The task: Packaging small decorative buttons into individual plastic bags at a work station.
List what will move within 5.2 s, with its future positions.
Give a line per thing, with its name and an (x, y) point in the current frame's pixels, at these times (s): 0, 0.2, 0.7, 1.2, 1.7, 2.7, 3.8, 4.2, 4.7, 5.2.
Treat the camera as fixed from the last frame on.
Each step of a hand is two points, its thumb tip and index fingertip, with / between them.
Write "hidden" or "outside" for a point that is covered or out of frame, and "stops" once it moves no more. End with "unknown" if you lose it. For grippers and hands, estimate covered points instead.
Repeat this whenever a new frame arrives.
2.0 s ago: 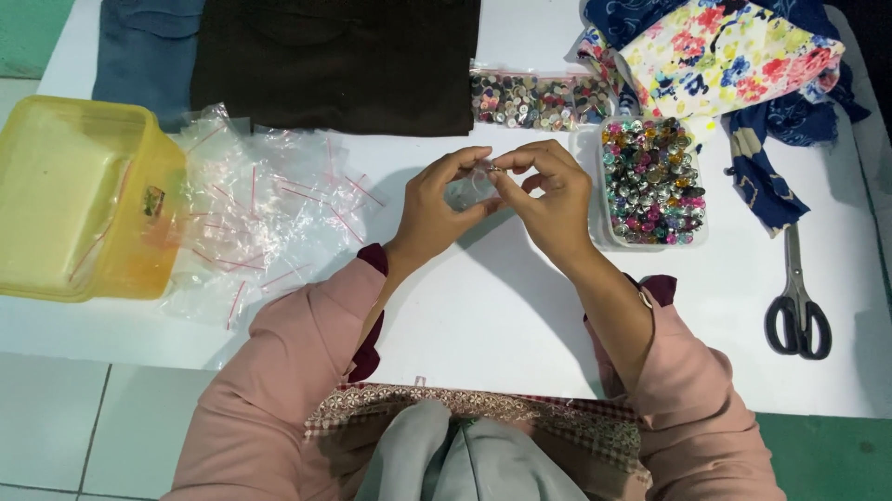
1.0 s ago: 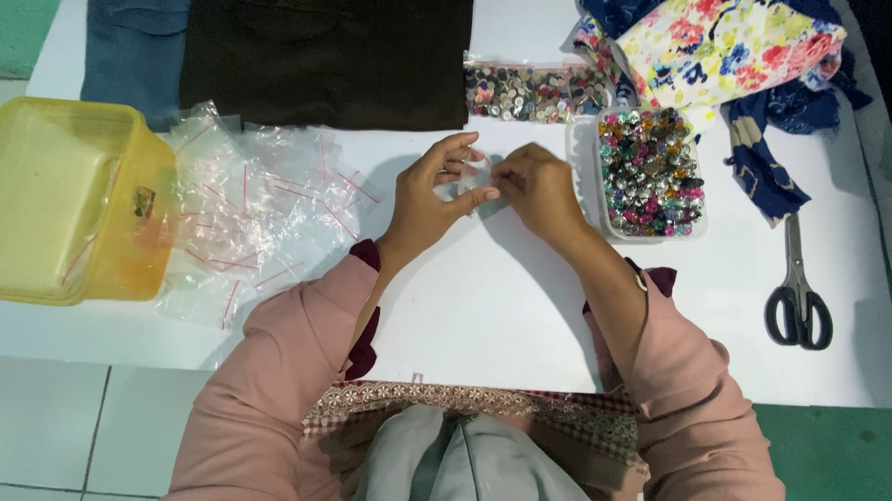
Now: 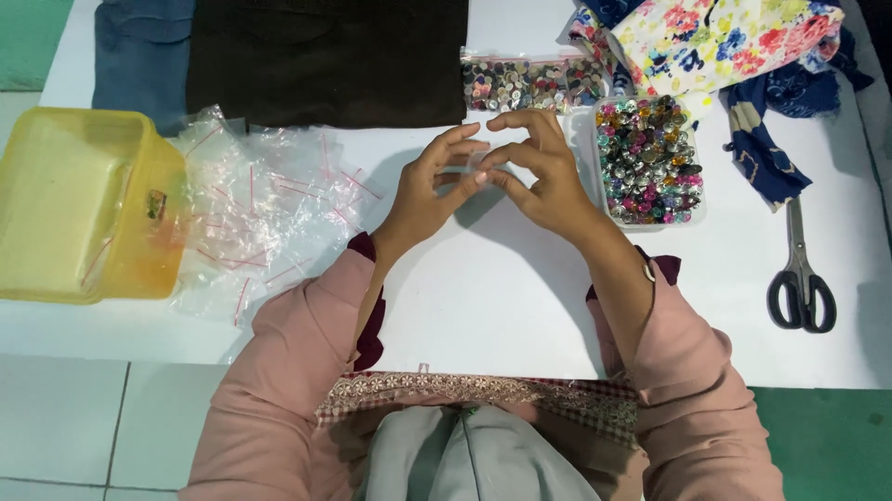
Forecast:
small clear zip bag: (471, 170) (471, 167) (325, 211) (84, 243) (75, 284) (78, 307) (123, 263) stops
left hand: (484, 175)/(475, 130) (485, 174)/(475, 148) (307, 195)/(304, 191) (41, 234)/(28, 232) (56, 297)/(44, 294) (91, 327)/(85, 334) (620, 160)/(637, 132) (630, 157)/(637, 142) (634, 150)/(643, 146) (524, 152)/(532, 139)
right hand: (487, 164)/(481, 167) (486, 158)/(482, 158) (334, 235)/(329, 117) (122, 240)/(108, 228) (104, 263)/(107, 261) (110, 267)/(90, 267) (663, 164)/(658, 136) (653, 157)/(652, 144) (667, 150)/(661, 134) (562, 172)/(551, 162)

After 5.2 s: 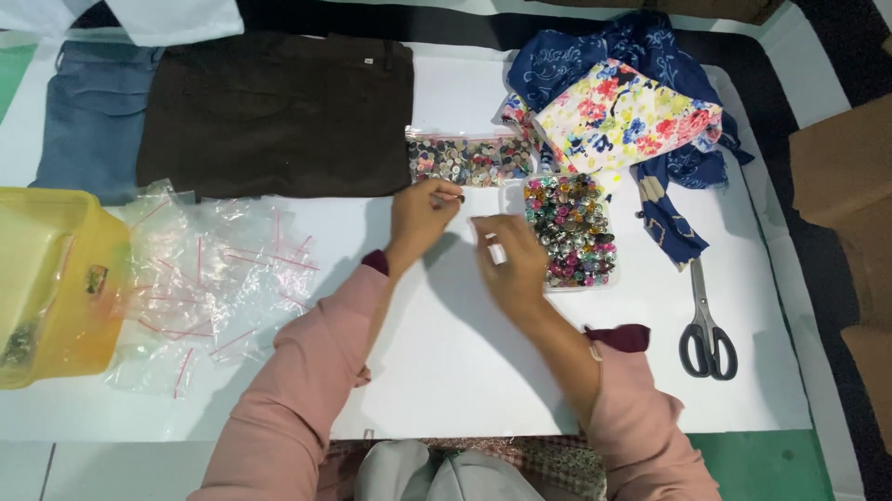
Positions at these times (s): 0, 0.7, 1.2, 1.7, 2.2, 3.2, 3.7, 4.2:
dark round button: (460, 198) (448, 216) stops
left hand: (454, 208)/(461, 197) (440, 196)/(441, 185) (534, 215)/(540, 205) (539, 217)/(545, 209) (543, 215)/(548, 206) (548, 204)/(554, 193) (556, 189)/(553, 183) (534, 174)/(536, 175)
right hand: (485, 230)/(473, 223) (468, 215)/(459, 195) (574, 218)/(578, 210) (575, 223)/(577, 216) (577, 223)/(577, 219) (585, 213)/(582, 208) (589, 199)/(584, 198) (593, 191)/(587, 192)

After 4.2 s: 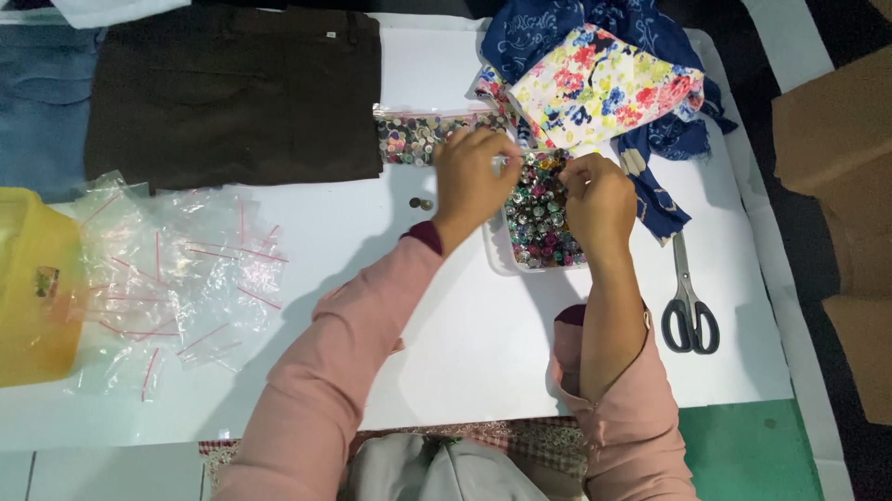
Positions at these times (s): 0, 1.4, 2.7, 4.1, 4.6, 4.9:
left hand: (514, 159)/(515, 160) (452, 211)/(458, 191) (562, 162)/(562, 161) (431, 219)/(434, 204) (549, 200)/(554, 191) (551, 197)/(557, 185)
right hand: (574, 176)/(568, 177) (508, 182)/(508, 181) (577, 171)/(582, 165) (464, 206)/(462, 196) (577, 194)/(574, 187) (575, 199)/(572, 188)

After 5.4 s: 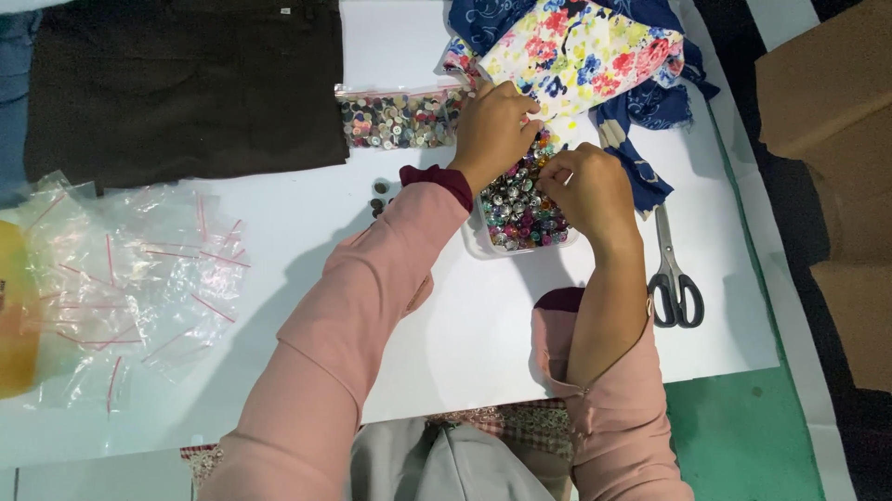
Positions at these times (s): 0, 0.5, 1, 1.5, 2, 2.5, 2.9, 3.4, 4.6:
small clear zip bag: hidden hidden hidden hidden hidden (172, 367) (250, 301) (355, 226) (357, 228)
dark round button: hidden hidden (395, 226) (405, 217) (418, 218) stops
left hand: (534, 123)/(534, 112) (521, 100)/(524, 105) (371, 220)/(371, 218) (368, 224)/(369, 214) (200, 258)/(200, 246) (190, 380)/(170, 354) (192, 385)/(171, 366) (357, 232)/(357, 223) (389, 239)/(361, 189)
right hand: (547, 190)/(544, 181) (551, 172)/(554, 163) (397, 237)/(402, 230) (409, 223)/(415, 223) (348, 270)/(345, 265) (209, 352)/(218, 305) (249, 309)/(245, 297) (383, 231)/(359, 203) (378, 217)/(368, 211)

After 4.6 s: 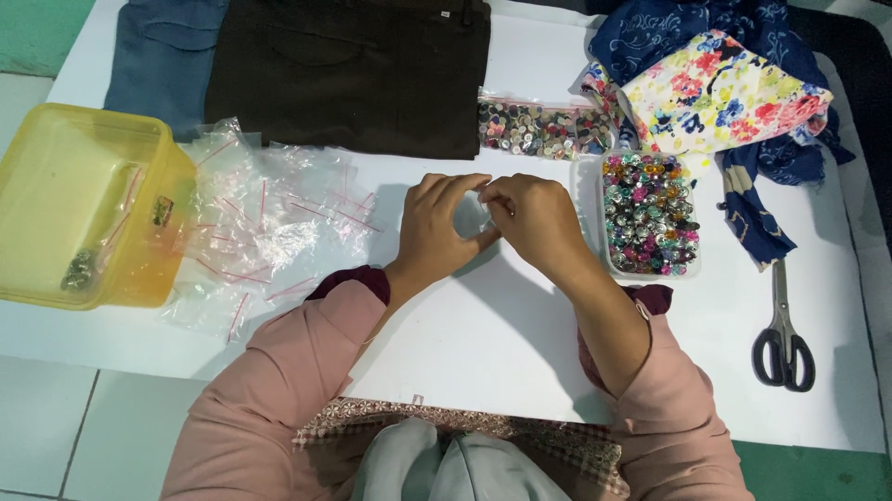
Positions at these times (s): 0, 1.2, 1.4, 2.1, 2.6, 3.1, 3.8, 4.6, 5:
small clear zip bag: (474, 213) (473, 201) (472, 200) stops
left hand: (499, 230)/(490, 177) (495, 210)/(477, 171) (494, 211)/(478, 170) (494, 209)/(475, 170) (490, 210)/(473, 170) (492, 208)/(473, 170) (492, 206)/(471, 162) stops
right hand: (497, 206)/(488, 199) (507, 188)/(499, 177) (512, 184)/(501, 178) (516, 185)/(511, 174) (485, 189)/(484, 173) (521, 211)/(508, 194) (509, 205)/(503, 194) (481, 178)/(486, 163) (521, 212)/(510, 201)

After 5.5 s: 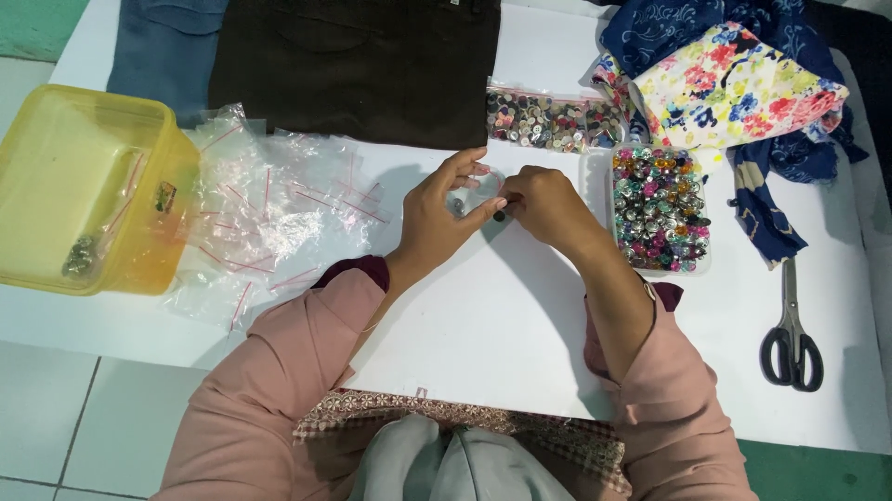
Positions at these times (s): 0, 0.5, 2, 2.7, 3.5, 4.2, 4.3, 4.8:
small clear zip bag: (475, 191) (474, 192) (474, 189) (477, 191) (492, 181) (207, 185) (138, 201) (60, 277)
dark round button: (499, 216) (499, 216) (512, 180) hidden hidden hidden hidden hidden
left hand: (503, 203)/(482, 149) (504, 205)/(484, 151) (503, 203)/(482, 148) (499, 208)/(487, 146) (476, 170)/(475, 163) (173, 221)/(152, 202) (97, 237)/(70, 222) (3, 280)/(28, 285)
right hand: (514, 205)/(506, 201) (488, 176)/(493, 163) (518, 189)/(511, 173) (494, 192)/(496, 181) (479, 219)/(487, 204) (192, 206)/(198, 176) (159, 222)/(128, 198) (98, 278)/(97, 289)

